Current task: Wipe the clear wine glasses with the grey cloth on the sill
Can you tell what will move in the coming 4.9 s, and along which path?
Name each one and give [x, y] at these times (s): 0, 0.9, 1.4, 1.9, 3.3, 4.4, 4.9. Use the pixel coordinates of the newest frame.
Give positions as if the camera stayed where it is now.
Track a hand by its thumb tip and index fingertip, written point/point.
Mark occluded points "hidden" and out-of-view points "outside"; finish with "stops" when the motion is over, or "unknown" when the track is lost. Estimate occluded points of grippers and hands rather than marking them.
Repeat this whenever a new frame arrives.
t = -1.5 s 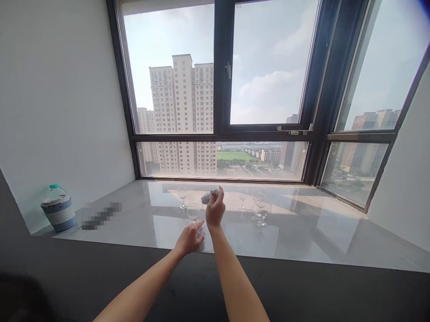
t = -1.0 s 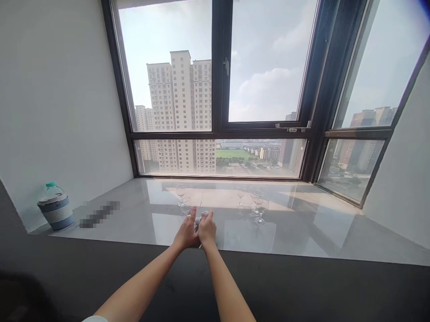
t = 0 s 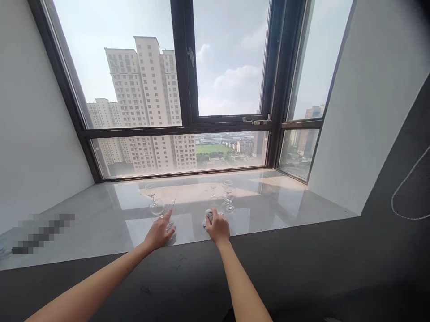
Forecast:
grey cloth: [209, 216] [212, 215] [212, 215] [212, 216] [210, 216] [205, 224] [211, 217]
clear wine glass: [160, 213] [209, 192] [213, 189] [214, 193] stops
clear wine glass: [150, 194] [150, 194] [150, 194] [150, 194] [154, 204] [161, 211] [161, 210]
left hand: [173, 225]/[173, 208] [217, 204]/[215, 196] [219, 201]/[218, 199] [212, 207]/[217, 199] [161, 212]/[155, 218] [168, 222]/[164, 226] [166, 222]/[164, 226]
right hand: [208, 217]/[211, 209] [211, 217]/[213, 211] [212, 217]/[213, 213] [211, 218]/[213, 211] [202, 247]/[196, 246] [206, 219]/[212, 209] [212, 221]/[216, 214]

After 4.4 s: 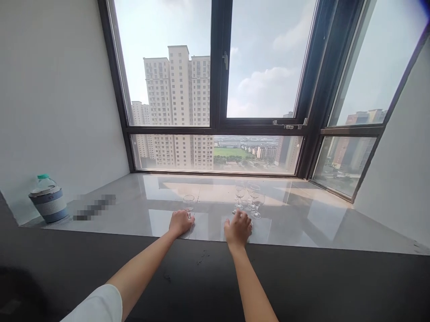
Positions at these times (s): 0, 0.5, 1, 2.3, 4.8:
grey cloth: [230, 224] [236, 218] [236, 218] [236, 218] [187, 209]
clear wine glass: [189, 204] [189, 203] [189, 203] [188, 203] [185, 214]
left hand: [193, 216]/[189, 219] [192, 215]/[189, 218] [192, 215]/[189, 218] [192, 214]/[189, 218] [194, 218]/[196, 213]
right hand: [232, 219]/[238, 210] [238, 223]/[242, 216] [238, 223]/[242, 215] [238, 223]/[240, 216] [184, 204]/[186, 189]

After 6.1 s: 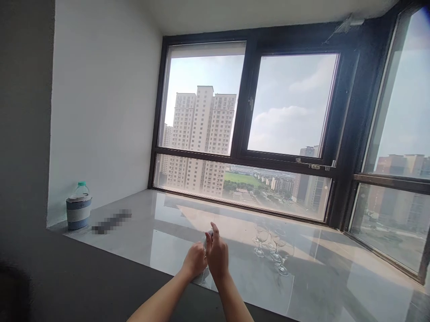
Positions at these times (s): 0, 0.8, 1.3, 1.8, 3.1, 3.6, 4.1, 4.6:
grey cloth: [210, 235] [211, 237] [233, 256] [315, 290] [329, 294] [330, 295] [329, 290] [324, 289]
clear wine glass: [206, 250] [207, 246] [206, 237] [210, 237] [271, 242] stops
left hand: [209, 253]/[212, 251] [207, 254]/[208, 256] [208, 249]/[206, 251] [211, 251]/[205, 257] [278, 263]/[263, 263] [268, 260]/[257, 257] [266, 258]/[258, 253] [268, 261]/[263, 258]
right hand: [208, 234]/[211, 223] [213, 230]/[216, 220] [233, 253]/[235, 245] [312, 289]/[318, 284] [330, 293]/[333, 290] [331, 293]/[337, 289] [329, 293]/[332, 283] [327, 291]/[331, 285]

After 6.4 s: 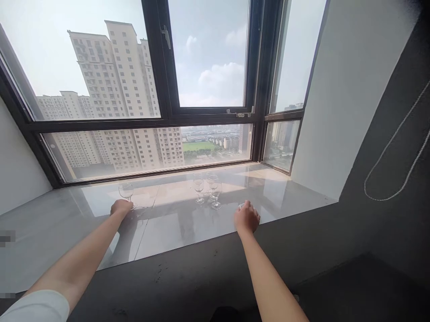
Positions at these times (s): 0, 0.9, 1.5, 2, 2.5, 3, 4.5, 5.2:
clear wine glass: [199, 189] [199, 188] [164, 197] [116, 203] stops
clear wine glass: [215, 192] [215, 192] [215, 192] [215, 192] [215, 192] [215, 192] [117, 220] [107, 215]
left hand: [134, 203]/[131, 205] [201, 200]/[197, 198] [170, 209]/[166, 212] [125, 215]/[119, 219] [130, 213]/[122, 215] [170, 220]/[165, 224] [128, 241]/[132, 235] [124, 228]/[125, 225]

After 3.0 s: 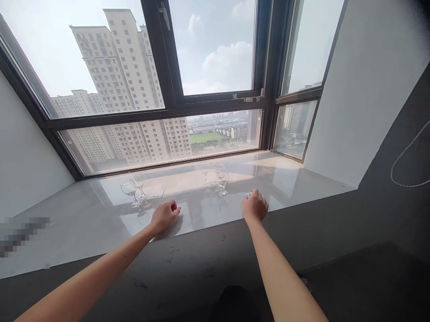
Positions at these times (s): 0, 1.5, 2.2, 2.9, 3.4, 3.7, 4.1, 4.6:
clear wine glass: [222, 182] [130, 208] [121, 204] stops
clear wine glass: [221, 176] [221, 176] [221, 176] [221, 176] [219, 175] [209, 176] [154, 186] [152, 185]
left hand: [178, 208]/[174, 211] [141, 226]/[144, 221] [137, 215]/[138, 212] [197, 214]/[198, 205] [230, 192]/[226, 188] [218, 191]/[215, 194] [168, 196]/[165, 199] unknown

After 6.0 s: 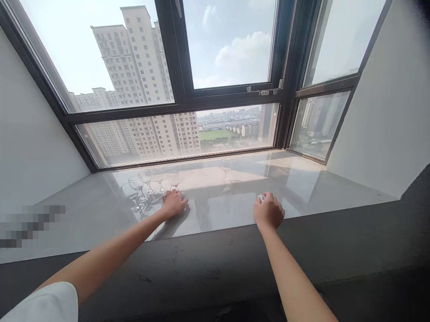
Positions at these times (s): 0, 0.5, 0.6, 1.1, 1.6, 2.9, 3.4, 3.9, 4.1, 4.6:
clear wine glass: [174, 182] [152, 185] stops
clear wine glass: [226, 171] [226, 171] [226, 171] [226, 171] [228, 169] [145, 196] [145, 196] [170, 199] [170, 200] [166, 203]
left hand: [185, 199]/[183, 197] [167, 197]/[162, 198] [167, 198]/[162, 196] [211, 199]/[212, 190] [230, 183]/[230, 180] [152, 213]/[155, 205] [154, 204]/[150, 210] [178, 211]/[174, 218] [181, 214]/[178, 220] [181, 216]/[180, 216]

